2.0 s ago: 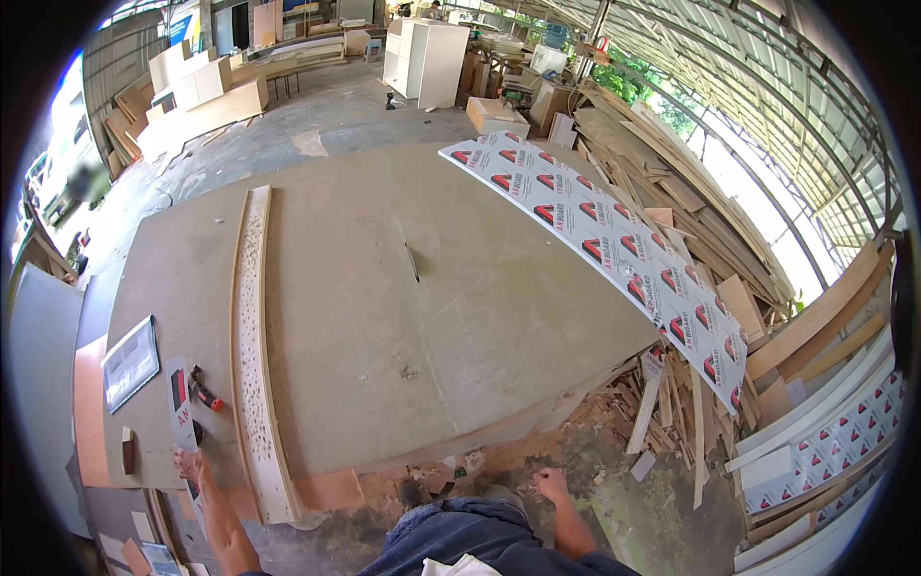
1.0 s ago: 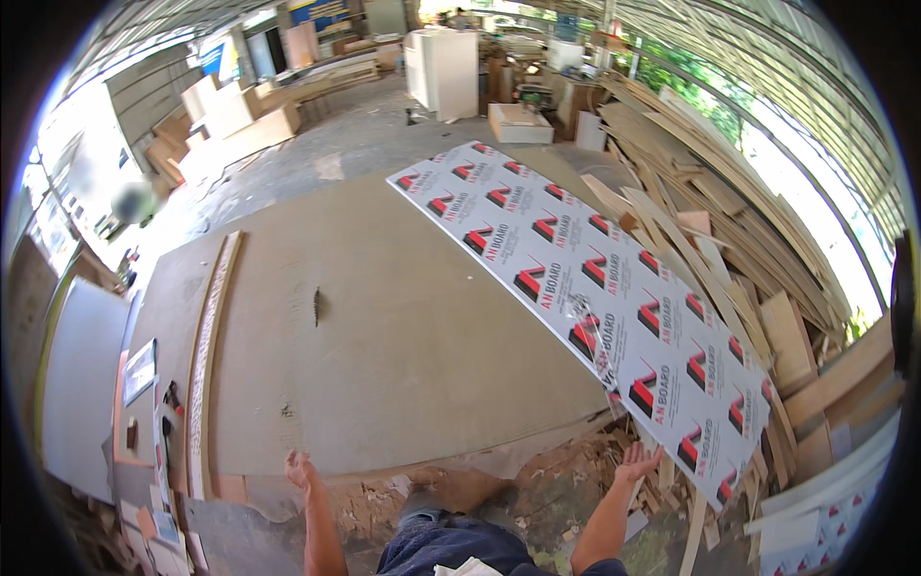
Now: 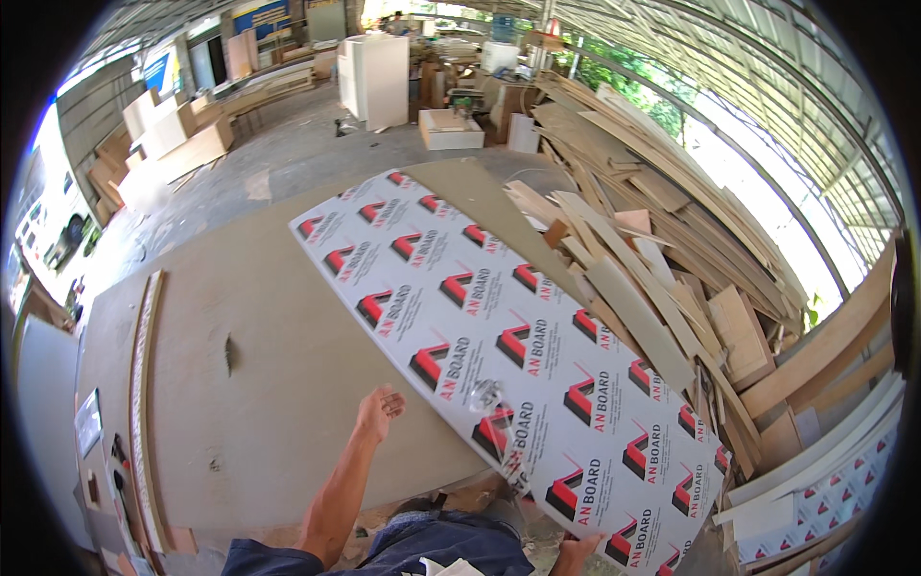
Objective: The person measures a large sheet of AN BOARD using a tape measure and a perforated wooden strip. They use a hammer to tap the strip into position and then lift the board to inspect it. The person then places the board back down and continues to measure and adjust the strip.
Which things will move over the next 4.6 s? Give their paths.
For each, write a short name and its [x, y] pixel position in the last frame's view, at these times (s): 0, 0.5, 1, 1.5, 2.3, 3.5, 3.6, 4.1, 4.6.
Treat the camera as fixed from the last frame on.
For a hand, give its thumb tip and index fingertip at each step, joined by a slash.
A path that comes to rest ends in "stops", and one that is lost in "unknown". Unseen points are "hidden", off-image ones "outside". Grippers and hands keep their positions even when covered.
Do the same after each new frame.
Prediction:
large white AN BOARD sheet: [515, 346] [543, 372] [511, 361] [503, 355] [478, 420] [497, 432] [495, 434] [492, 429] [492, 426]
left hand: [384, 382]/[393, 387] [398, 348]/[397, 349] [376, 346]/[376, 345] [417, 397]/[413, 391] [512, 519]/[508, 513] [526, 534]/[515, 530] [525, 535]/[515, 530] [510, 537]/[509, 531] [500, 535]/[502, 531]
right hand: [610, 531]/[602, 513] [645, 531]/[635, 517] unknown

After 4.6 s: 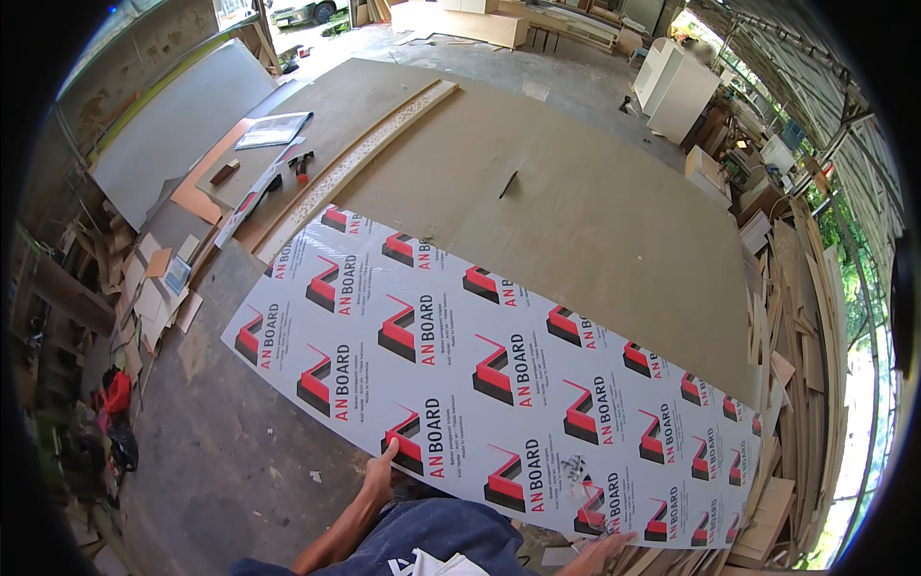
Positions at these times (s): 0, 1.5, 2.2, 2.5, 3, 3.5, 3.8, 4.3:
large white AN BOARD sheet: [486, 382] [526, 387] [522, 386] [530, 398] [532, 397] [527, 404] [532, 402] [533, 387]
left hand: [395, 440]/[404, 447] [393, 420]/[404, 430] [334, 479]/[334, 485] [365, 506]/[361, 507] [361, 542]/[357, 544] [359, 549]/[355, 552] [360, 524]/[355, 523] [322, 437]/[318, 413]

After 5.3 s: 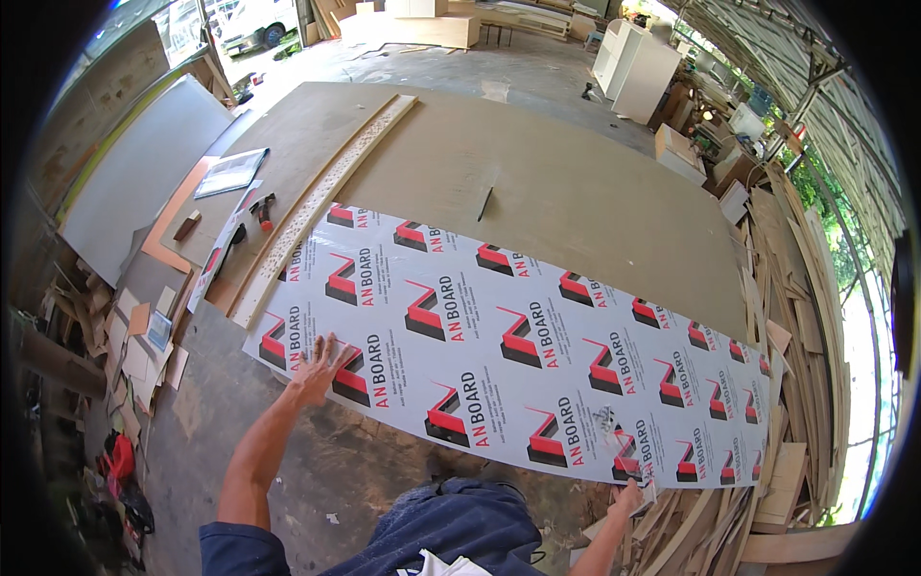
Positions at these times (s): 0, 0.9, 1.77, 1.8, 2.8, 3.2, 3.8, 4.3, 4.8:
right hand: [629, 478]/[628, 480] [629, 490]/[625, 494] [628, 485]/[625, 490] [628, 485]/[625, 491] [628, 480]/[629, 484] [628, 477]/[627, 480] [616, 474]/[618, 479] [606, 472]/[614, 472] [618, 469]/[609, 474]

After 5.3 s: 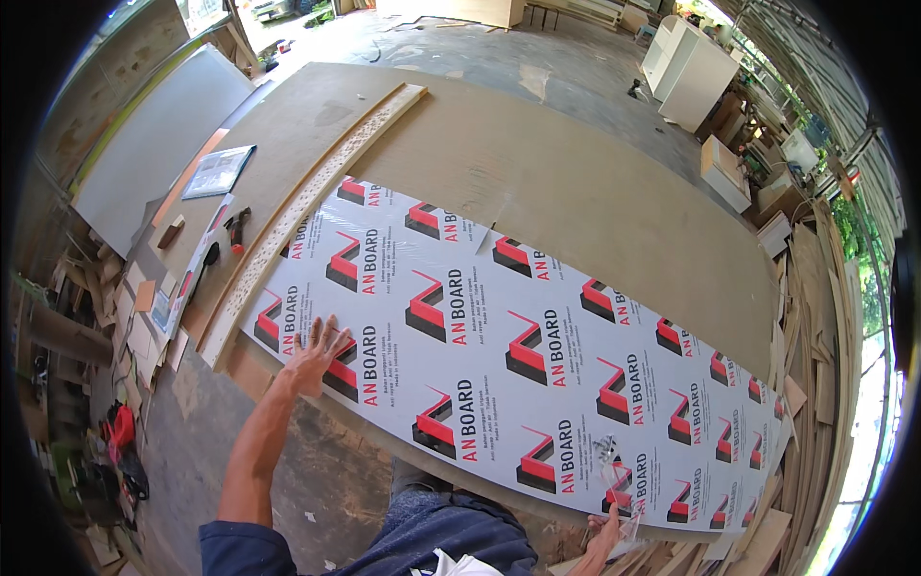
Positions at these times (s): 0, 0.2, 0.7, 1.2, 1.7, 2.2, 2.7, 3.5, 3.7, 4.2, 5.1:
large white AN BOARD sheet: [521, 360] [520, 364] [523, 360] [525, 359] [528, 357] [529, 357] [527, 357] [528, 358] [528, 356] [527, 357] [532, 344]
right hand: [617, 502]/[606, 508] [617, 502]/[605, 508] [615, 502]/[613, 504] [613, 500]/[613, 502] [612, 499]/[612, 500] [611, 496]/[611, 497] [610, 492]/[608, 495] [612, 488]/[608, 491] [612, 486]/[608, 488] [613, 484]/[608, 485] [616, 482]/[612, 482]

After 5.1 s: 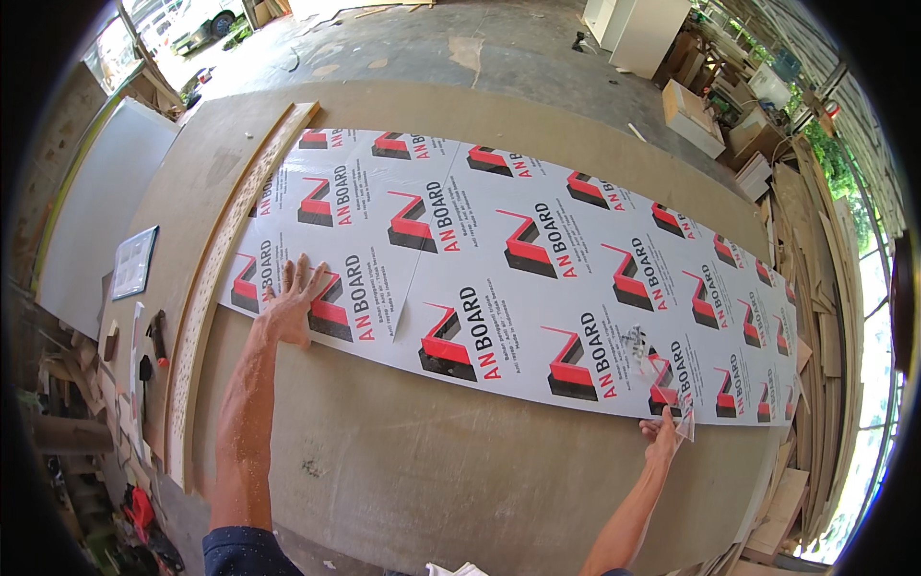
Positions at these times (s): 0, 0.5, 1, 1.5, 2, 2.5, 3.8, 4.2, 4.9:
large white AN BOARD sheet: [530, 274] [531, 274] [534, 274] [620, 292] [619, 309] [637, 296] stops
small square AN BOARD panel: hidden hidden hidden [344, 211] [347, 193] [333, 191] [333, 191] [333, 191] [360, 194]
right hand: [668, 404]/[663, 409] [669, 402]/[666, 410] [674, 404]/[670, 408] [682, 400]/[681, 403] [677, 401]/[685, 400] [665, 412]/[670, 402] [668, 552]/[660, 563] [686, 419]/[681, 411] [444, 219]/[463, 228]

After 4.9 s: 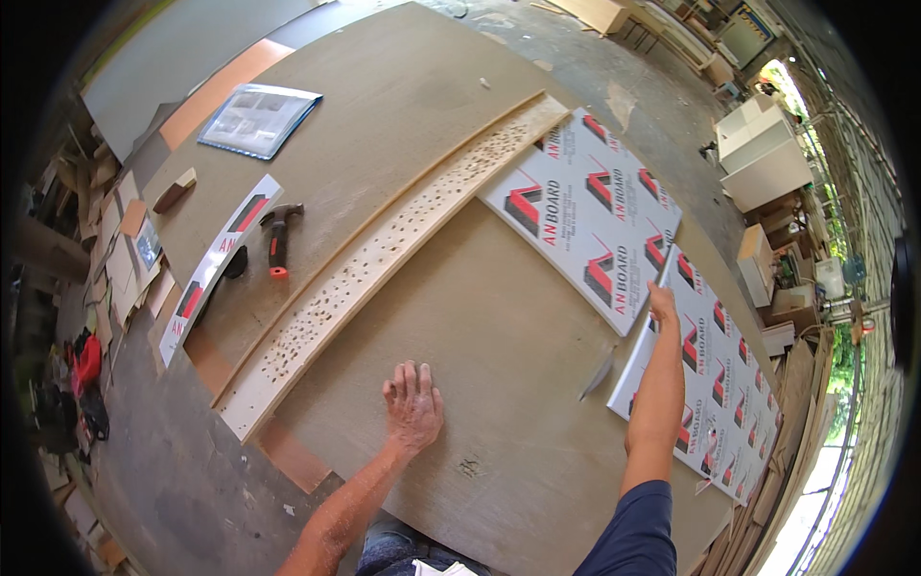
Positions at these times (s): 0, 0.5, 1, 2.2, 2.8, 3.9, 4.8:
small square AN BOARD panel: [590, 213] [579, 208] [630, 193] [382, 88] stops
narrow AN BOARD offcut strip: [216, 264] [216, 264] [216, 264] [216, 264] [216, 264] [208, 261] [272, 358]
left hand: [431, 397]/[420, 369] [435, 398]/[421, 370] [442, 393]/[429, 366] [453, 414]/[438, 382] [457, 417]/[443, 381] [206, 296]/[188, 272] [271, 378]/[260, 360]
right hand: [641, 278]/[643, 289] [659, 277]/[652, 279] [708, 242]/[696, 213] [403, 122]/[404, 112] [373, 128]/[365, 131] [461, 506]/[474, 486] [460, 502]/[473, 481]

